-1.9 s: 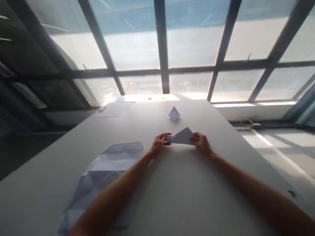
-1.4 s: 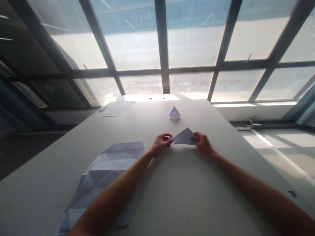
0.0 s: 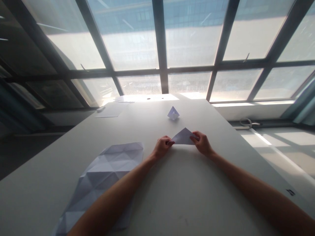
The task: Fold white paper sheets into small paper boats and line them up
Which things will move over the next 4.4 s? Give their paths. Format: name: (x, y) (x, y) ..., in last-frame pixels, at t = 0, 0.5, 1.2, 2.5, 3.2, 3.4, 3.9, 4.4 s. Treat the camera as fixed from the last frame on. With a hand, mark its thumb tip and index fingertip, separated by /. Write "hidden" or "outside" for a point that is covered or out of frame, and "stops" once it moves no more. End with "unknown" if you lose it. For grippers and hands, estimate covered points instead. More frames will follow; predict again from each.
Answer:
folded white origami paper: (184, 137) (184, 137) (184, 137) (179, 133) stops
left hand: (175, 141)/(173, 145) (172, 140)/(171, 136) (174, 140)/(174, 139) (170, 136)/(172, 137) (168, 135)/(170, 138) (168, 134)/(170, 137) (170, 135)/(171, 138) (171, 136)/(172, 139)
right hand: (190, 136)/(190, 136) (191, 137)/(190, 135) (191, 136)/(191, 135) (195, 132)/(193, 130) (195, 135)/(194, 134) (192, 138)/(189, 135) (192, 136)/(191, 138) (195, 133)/(198, 132)

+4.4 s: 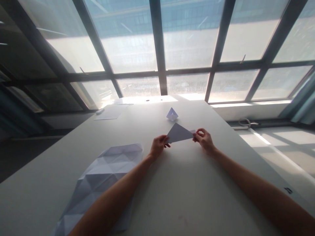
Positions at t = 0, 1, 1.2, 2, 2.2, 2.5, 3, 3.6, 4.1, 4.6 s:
folded white origami paper: (178, 134) (179, 134) (179, 134) (181, 139) (182, 144) (183, 145) (181, 154) stops
left hand: (170, 137)/(171, 140) (170, 138)/(169, 140) (169, 137)/(168, 140) (174, 144)/(175, 137) (175, 149)/(179, 147) (176, 151)/(184, 145) (180, 155)/(187, 148) (181, 156)/(187, 146) unknown
right hand: (194, 133)/(197, 133) (193, 133)/(193, 133) (193, 133)/(192, 135) (196, 134)/(194, 130) (195, 136)/(193, 132) (194, 137)/(194, 135) (187, 143)/(184, 143) (185, 145)/(184, 137) (188, 143)/(185, 135) (181, 150)/(181, 138)

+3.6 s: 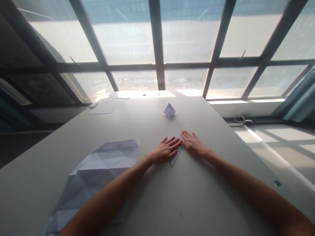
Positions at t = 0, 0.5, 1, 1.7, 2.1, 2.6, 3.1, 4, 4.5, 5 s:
right hand: (182, 141)/(180, 133) (184, 139)/(182, 131) (177, 145)/(178, 134) (186, 136)/(182, 131) (177, 150)/(173, 137) (171, 159)/(172, 137) (180, 143)/(181, 132) (180, 142)/(178, 134) (171, 156)/(175, 138) (178, 143)/(182, 132)

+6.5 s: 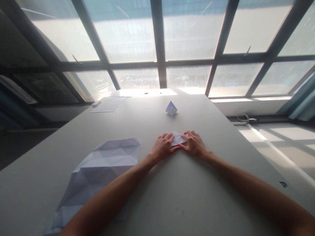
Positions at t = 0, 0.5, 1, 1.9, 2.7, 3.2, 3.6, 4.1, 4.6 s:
left hand: (181, 147)/(176, 137) (172, 140)/(173, 138) (170, 136)/(171, 127) (179, 148)/(178, 134) (178, 148)/(181, 138) (178, 148)/(182, 139) (178, 148)/(181, 138) (171, 139)/(171, 132) (172, 139)/(176, 135)
right hand: (179, 145)/(181, 137) (184, 139)/(182, 132) (184, 135)/(181, 134) (179, 148)/(176, 135) (190, 134)/(188, 127) (180, 142)/(180, 131) (183, 137)/(181, 131) (179, 146)/(177, 134) (179, 145)/(177, 134)

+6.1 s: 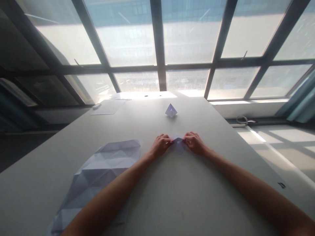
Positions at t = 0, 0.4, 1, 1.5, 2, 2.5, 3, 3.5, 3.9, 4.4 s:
left hand: (174, 142)/(175, 143) (170, 139)/(170, 133) (179, 149)/(180, 137) (178, 149)/(175, 136) (178, 148)/(179, 138) (173, 141)/(176, 139) (171, 141)/(176, 139) (173, 147)/(177, 138) (177, 148)/(176, 137) (178, 148)/(179, 139)
right hand: (184, 140)/(182, 143) (186, 138)/(184, 136) (176, 149)/(175, 137) (182, 141)/(183, 133) (181, 143)/(177, 133) (179, 145)/(176, 137) (180, 146)/(175, 139) (179, 147)/(174, 141) (184, 141)/(184, 143) (179, 145)/(178, 138)

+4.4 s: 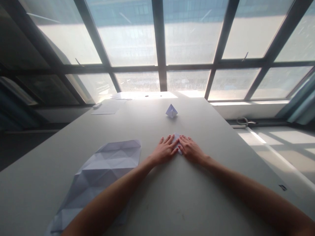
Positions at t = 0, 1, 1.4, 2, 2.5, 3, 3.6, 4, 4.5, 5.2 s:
left hand: (178, 149)/(180, 139) (177, 147)/(177, 136) (177, 146)/(177, 138) (177, 147)/(179, 141) (178, 146)/(178, 143) (179, 149)/(182, 148) (176, 146)/(178, 144) (177, 147)/(178, 143) (175, 145)/(172, 131) (172, 139)/(174, 140)
right hand: (180, 146)/(178, 138) (183, 145)/(186, 136) (181, 145)/(180, 138) (181, 145)/(176, 140) (179, 146)/(178, 144) (180, 143)/(182, 147) (184, 141)/(183, 142) (184, 142)/(186, 136) (184, 139)/(187, 140) (186, 140)/(184, 141)

